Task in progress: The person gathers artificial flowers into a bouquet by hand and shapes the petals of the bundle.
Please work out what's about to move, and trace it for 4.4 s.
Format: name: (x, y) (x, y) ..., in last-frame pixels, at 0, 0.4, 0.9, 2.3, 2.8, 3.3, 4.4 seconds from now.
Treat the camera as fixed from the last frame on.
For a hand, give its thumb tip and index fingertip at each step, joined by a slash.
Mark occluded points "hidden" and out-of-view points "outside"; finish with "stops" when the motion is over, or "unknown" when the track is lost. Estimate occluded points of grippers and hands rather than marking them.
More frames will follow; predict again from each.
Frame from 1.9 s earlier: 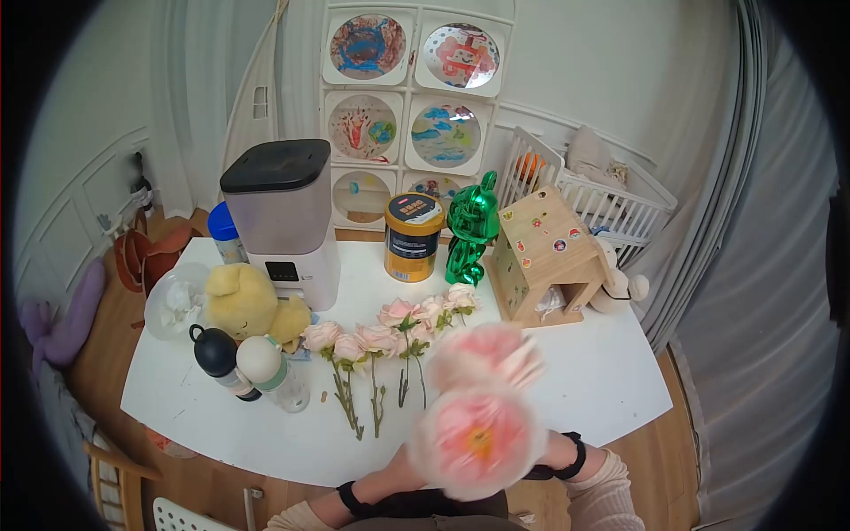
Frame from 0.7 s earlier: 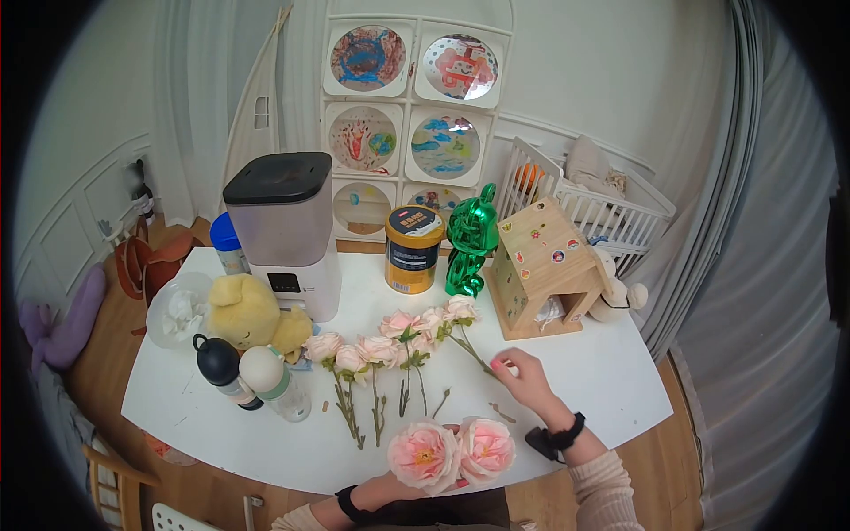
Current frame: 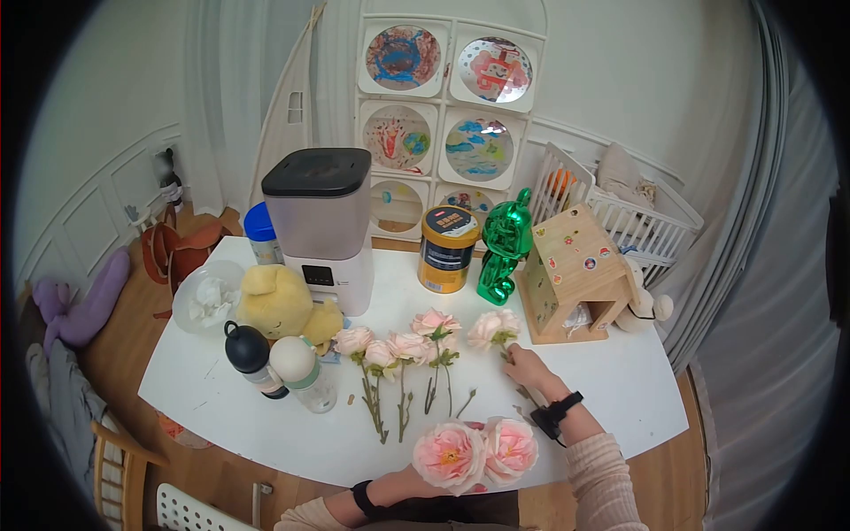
bottle with black loop cap: (255, 361) (255, 361) (215, 333) (399, 243) (397, 237) stops
clear baby bottle with white cap and green collar: (303, 373) (303, 373) (303, 373) (303, 373) (307, 383) (368, 269) (390, 281)
pink artificial flower stem with two blooms: (498, 339) (526, 362) (590, 366) (624, 371) (601, 371) (626, 390) (705, 401)
left hand: (475, 485)/(482, 449) (255, 347)/(220, 306) (163, 274)/(177, 276) (405, 207)/(390, 202) (306, 400)/(300, 337) (374, 284)/(361, 224) (433, 474)/(463, 429)
right hand: (505, 366)/(509, 360) (529, 392)/(533, 383) (567, 401)/(569, 396) (582, 423)/(584, 417) (568, 418)/(570, 409) (584, 428)/(586, 420) (614, 470)/(607, 469)

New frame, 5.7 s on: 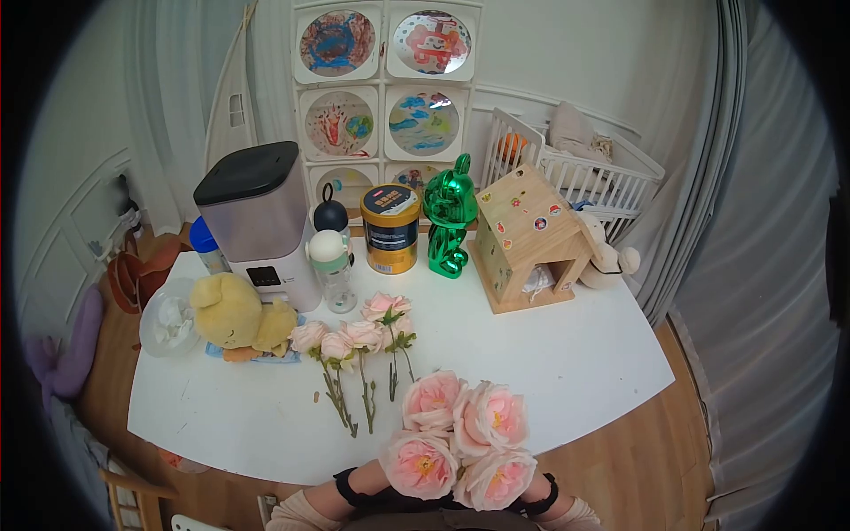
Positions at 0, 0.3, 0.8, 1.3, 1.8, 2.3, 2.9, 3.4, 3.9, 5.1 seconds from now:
pink artificial flower bouquet: (458, 442) (462, 439) (473, 441) (473, 444) (465, 447) (453, 433) (458, 432) (478, 432) (472, 442) (453, 437)
pink artificial flower stem with two blooms: (390, 325) (390, 325) (388, 324) (451, 272) (699, 368) (539, 480) (562, 416) (482, 431) hidden hidden
right hand: (452, 437)/(445, 416) (492, 411)/(484, 395) (391, 358)/(414, 360) (441, 315)/(440, 325) (655, 400)/(632, 404) (519, 510)/(511, 473) (506, 459)/(487, 420) (489, 442)/(468, 410) (549, 412)/(540, 360) (475, 475)/(467, 456)

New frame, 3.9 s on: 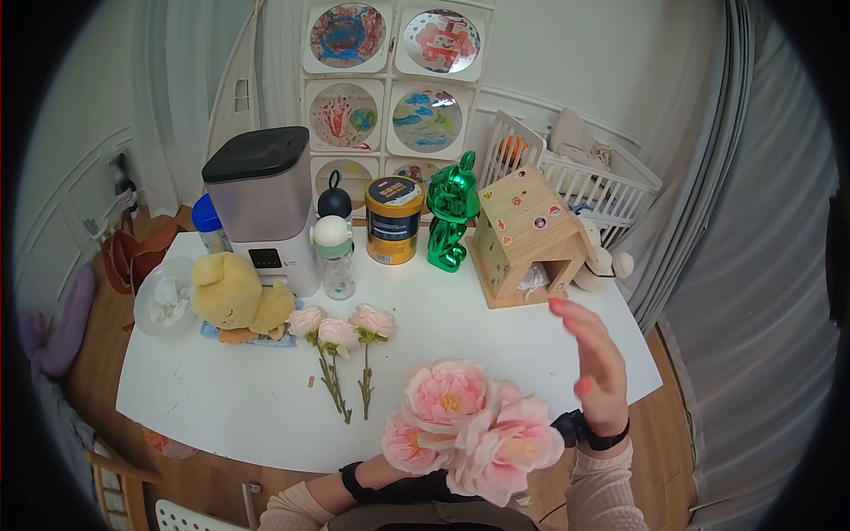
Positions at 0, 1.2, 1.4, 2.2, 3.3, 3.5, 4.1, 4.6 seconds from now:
pink artificial flower bouquet: (467, 429) (454, 418) (453, 423) (454, 416) (459, 423) (456, 426) (433, 376) hidden
pink artificial flower stem: (372, 332) (372, 332) (372, 332) (372, 332) (365, 331) (381, 316) (683, 333) (624, 337)
left hand: (464, 452)/(464, 404) (452, 416)/(455, 371) (457, 423)/(459, 379) (459, 452)/(458, 413) (434, 455)/(420, 423) (436, 450)/(422, 417) (455, 408)/(442, 373) unknown
right hand: (551, 391)/(544, 341) (476, 455)/(468, 437) (482, 440)/(466, 423) (490, 422)/(493, 419) (371, 340)/(378, 311) (391, 324)/(399, 305) (670, 344)/(701, 330) (582, 349)/(602, 323)

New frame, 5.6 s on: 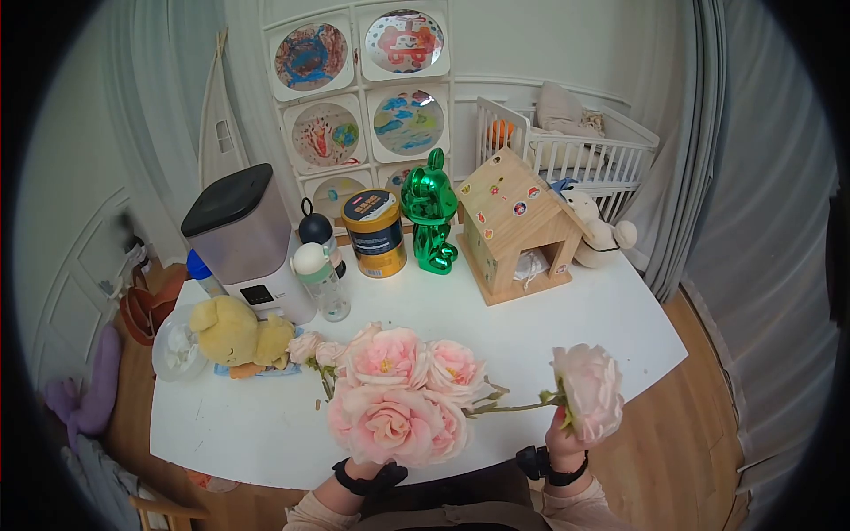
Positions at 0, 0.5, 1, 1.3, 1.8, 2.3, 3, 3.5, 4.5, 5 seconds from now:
pink artificial flower bouquet: hidden hidden (407, 405) (407, 405) (410, 406) (426, 399) (397, 417) (397, 411) (397, 400) (391, 398)
pink artificial flower stem: (575, 396) (520, 404) (463, 420) hidden hidden hidden hidden hidden hidden hidden
pink artificial flower stem: (328, 357) (328, 357) (328, 357) (328, 357) (328, 357) (328, 357) (334, 361) (539, 280) (488, 424) (461, 425)
right hand: (561, 398)/(590, 372) (497, 419)/(502, 392) (442, 434)/(457, 413) (448, 433)/(465, 416) (498, 378)/(492, 360) (448, 400)/(446, 373) (342, 377)/(340, 353) (533, 287)/(551, 263) (475, 426)/(495, 414) (442, 438)/(468, 408)

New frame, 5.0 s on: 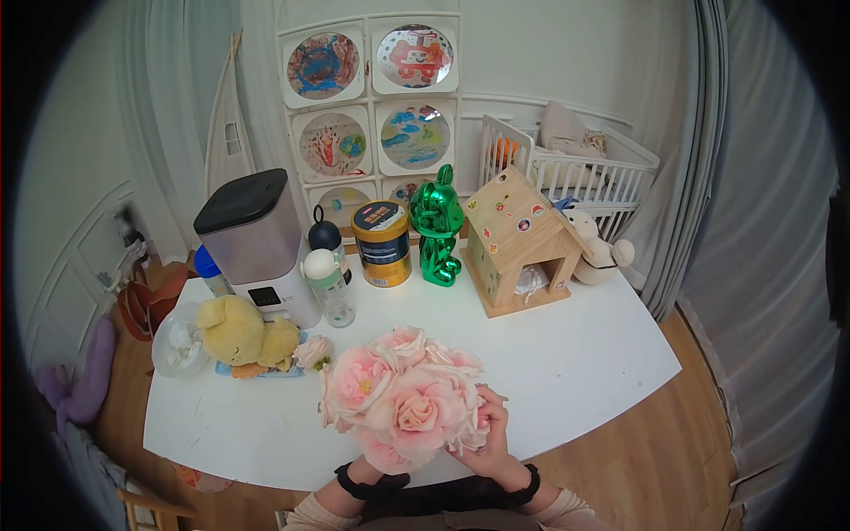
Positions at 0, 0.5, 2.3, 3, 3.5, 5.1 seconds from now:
pink artificial flower stem: (315, 354) (315, 354) (502, 403) (454, 400) hidden hidden
left hand: (400, 365)/(419, 334) (373, 321)/(387, 292) unknown
right hand: (448, 438)/(473, 410) (425, 372)/(418, 354) (478, 402)/(485, 393) (439, 408)/(452, 385) (430, 412)/(447, 391) (447, 412)/(434, 408)

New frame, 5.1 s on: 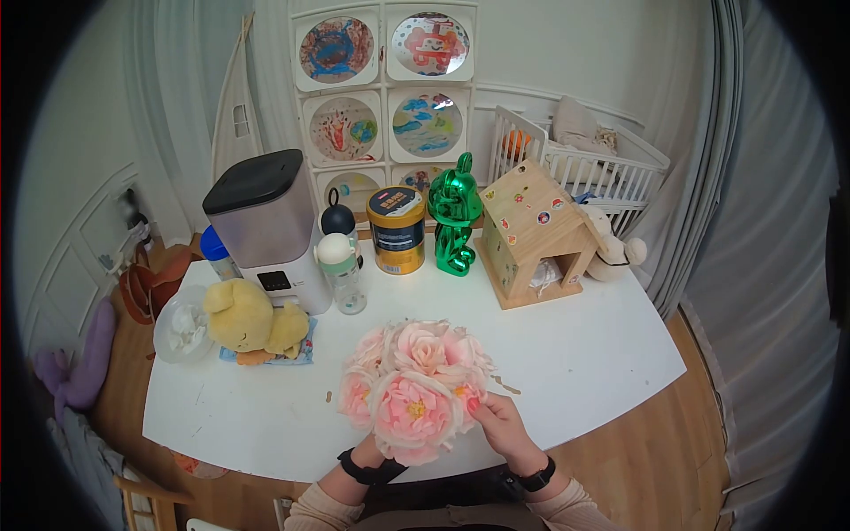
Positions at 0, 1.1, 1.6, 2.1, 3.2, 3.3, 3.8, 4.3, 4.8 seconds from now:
right hand: (467, 404)/(453, 400) (450, 416)/(443, 398) (463, 403)/(456, 378) (459, 379)/(442, 347) (448, 432)/(429, 418) (456, 427)/(437, 418) (456, 425)/(449, 406) (461, 422)/(449, 413) (466, 440)/(456, 415)

